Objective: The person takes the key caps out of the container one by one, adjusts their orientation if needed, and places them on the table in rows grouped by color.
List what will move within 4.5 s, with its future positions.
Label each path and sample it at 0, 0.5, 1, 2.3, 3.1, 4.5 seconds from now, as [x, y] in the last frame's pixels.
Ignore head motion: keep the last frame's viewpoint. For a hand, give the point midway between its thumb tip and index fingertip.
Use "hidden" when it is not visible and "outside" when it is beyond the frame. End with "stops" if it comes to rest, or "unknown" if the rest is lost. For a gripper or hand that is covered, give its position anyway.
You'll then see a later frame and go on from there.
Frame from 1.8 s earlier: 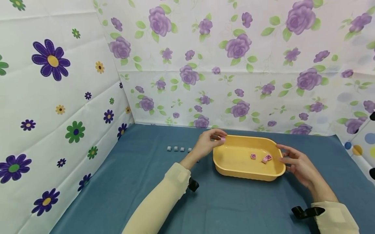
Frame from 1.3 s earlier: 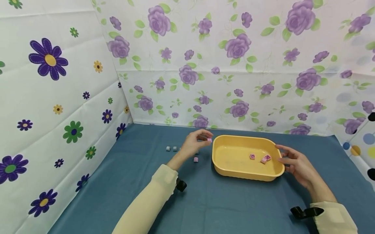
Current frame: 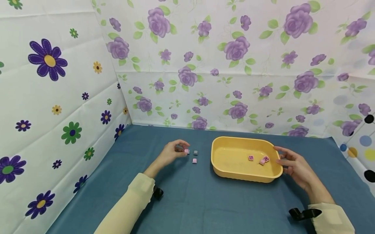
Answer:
pink key cap: [187, 151] [186, 157] [186, 159] hidden [186, 160] [186, 160]
left hand: [186, 149] [186, 155] [186, 157] [205, 142] [229, 142] [246, 145]

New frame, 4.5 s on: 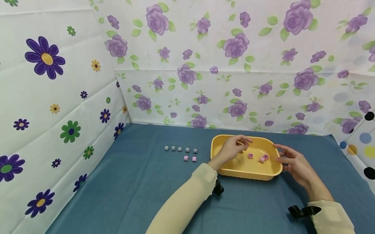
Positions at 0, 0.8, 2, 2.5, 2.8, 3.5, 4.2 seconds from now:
pink key cap: [250, 156] [250, 156] [252, 162] [253, 153] [254, 150] [255, 149] [257, 147]
left hand: [246, 143] [254, 146] [251, 161] [253, 152] [254, 149] stops

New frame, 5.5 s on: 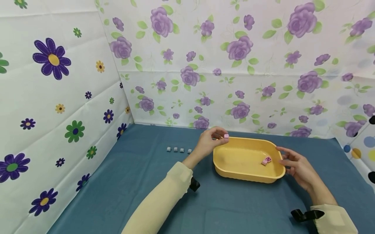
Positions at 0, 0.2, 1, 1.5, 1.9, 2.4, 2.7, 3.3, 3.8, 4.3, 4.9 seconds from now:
pink key cap: [226, 136] [220, 136] [203, 137] [189, 138] [186, 139] [183, 141] [180, 142] [178, 155] [181, 157] stops
left hand: [225, 136] [219, 136] [202, 137] [189, 139] [185, 140] [183, 141] [180, 142] [178, 154] [180, 157] [179, 157] [188, 145]

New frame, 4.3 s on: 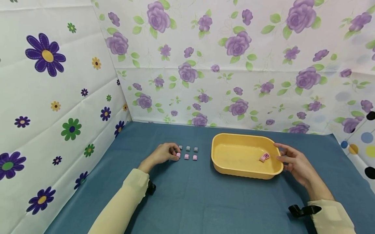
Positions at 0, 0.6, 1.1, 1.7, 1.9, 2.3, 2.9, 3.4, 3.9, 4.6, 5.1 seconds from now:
left hand: [178, 155] [187, 142] [203, 136] [218, 132] [223, 131] [235, 131] [253, 135] [261, 136] [262, 140] [262, 155] [262, 157]

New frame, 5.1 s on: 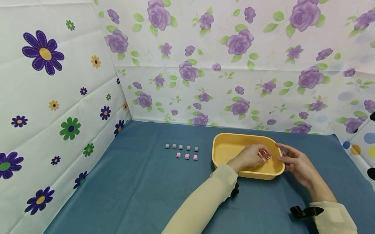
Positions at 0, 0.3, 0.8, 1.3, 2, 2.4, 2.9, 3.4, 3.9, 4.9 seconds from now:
pink key cap: [264, 160] [263, 162] [266, 156] [266, 148] [252, 139] [244, 138] [228, 135] [215, 135] [203, 135] [176, 140]
left hand: [263, 158] [263, 161] [264, 155] [265, 145] [251, 137] [243, 136] [227, 133] [214, 133] [203, 134] [177, 137]

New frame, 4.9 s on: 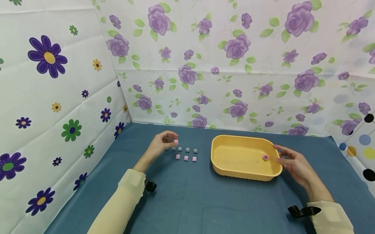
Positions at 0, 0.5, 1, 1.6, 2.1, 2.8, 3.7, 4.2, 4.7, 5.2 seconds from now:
pink key cap: [176, 142] [171, 143] [167, 147] [168, 153] [171, 155] stops
left hand: [176, 139] [171, 140] [167, 144] [169, 151] [172, 153] [172, 154] [192, 141] [208, 138] [223, 136] [233, 137]

